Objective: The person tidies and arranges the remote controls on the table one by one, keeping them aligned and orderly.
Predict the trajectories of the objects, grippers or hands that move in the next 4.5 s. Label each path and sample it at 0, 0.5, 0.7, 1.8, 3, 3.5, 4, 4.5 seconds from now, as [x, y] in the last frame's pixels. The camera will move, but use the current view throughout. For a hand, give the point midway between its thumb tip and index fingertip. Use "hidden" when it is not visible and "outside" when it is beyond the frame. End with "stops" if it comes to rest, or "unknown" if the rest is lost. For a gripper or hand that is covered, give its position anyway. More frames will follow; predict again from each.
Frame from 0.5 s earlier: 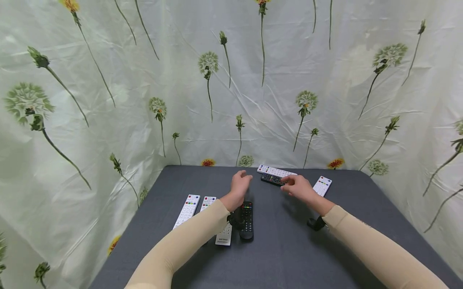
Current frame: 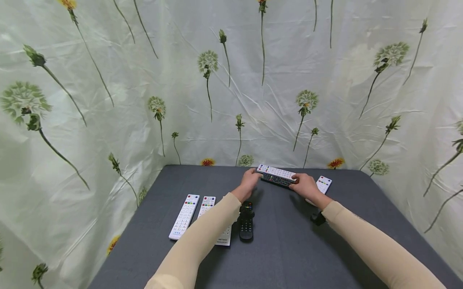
long black remote control: [279, 181] [282, 182] [282, 181] [279, 184] [275, 184] [270, 192] [267, 202] [265, 211]
left hand: [257, 172] [263, 174] [263, 176] [256, 181] [253, 175] [251, 176] [254, 181] [257, 188]
right hand: [290, 183] [294, 186] [294, 186] [294, 189] [287, 194] [281, 206] [273, 219] [267, 227]

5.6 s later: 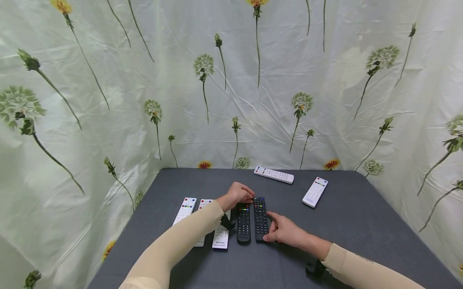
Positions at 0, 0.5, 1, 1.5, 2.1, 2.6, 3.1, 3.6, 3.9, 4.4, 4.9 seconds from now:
long white remote control: [273, 175] [273, 175] [273, 175] [273, 175] [274, 174] [274, 175] [276, 176] [273, 181] [271, 182] [272, 181] [272, 185]
left hand: [251, 197] [252, 198] [251, 196] [251, 177] [253, 167] [256, 170] [257, 173] [252, 179] [250, 180] [250, 176] [253, 173]
right hand: [264, 226] [263, 227] [264, 222] [275, 192] [286, 175] [293, 178] [291, 180] [291, 183] [288, 185] [287, 187] [282, 196]

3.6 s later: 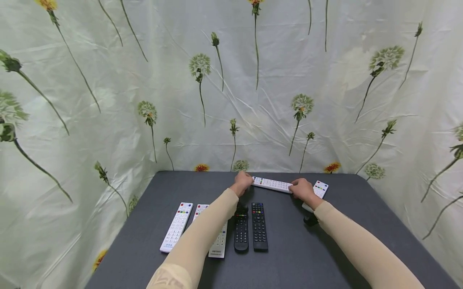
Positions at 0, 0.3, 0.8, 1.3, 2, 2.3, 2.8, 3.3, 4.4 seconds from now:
long white remote control: [272, 185] [270, 186] [271, 186] [271, 190] [276, 211] [276, 219] [277, 222] [276, 227] [276, 229]
left hand: [250, 183] [249, 183] [248, 179] [251, 177] [265, 187] [268, 193] [267, 197] [263, 202] [265, 200]
right hand: [291, 187] [287, 189] [286, 191] [281, 201] [279, 225] [277, 232] [278, 234] stops

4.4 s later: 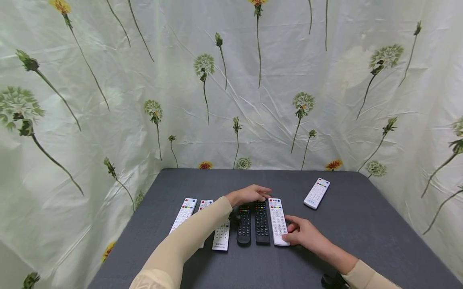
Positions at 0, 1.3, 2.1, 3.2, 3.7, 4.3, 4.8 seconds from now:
long white remote control: [278, 221] [297, 229] stops
white remote control: [317, 193] [318, 193] [315, 195] [312, 190] [308, 194] [305, 209] [303, 217]
left hand: [267, 196] [307, 196] [305, 203] [303, 199] [300, 206] [300, 221] [303, 225]
right hand: [282, 230] [319, 198] [316, 202] [313, 197] [310, 203] [308, 218] [307, 225]

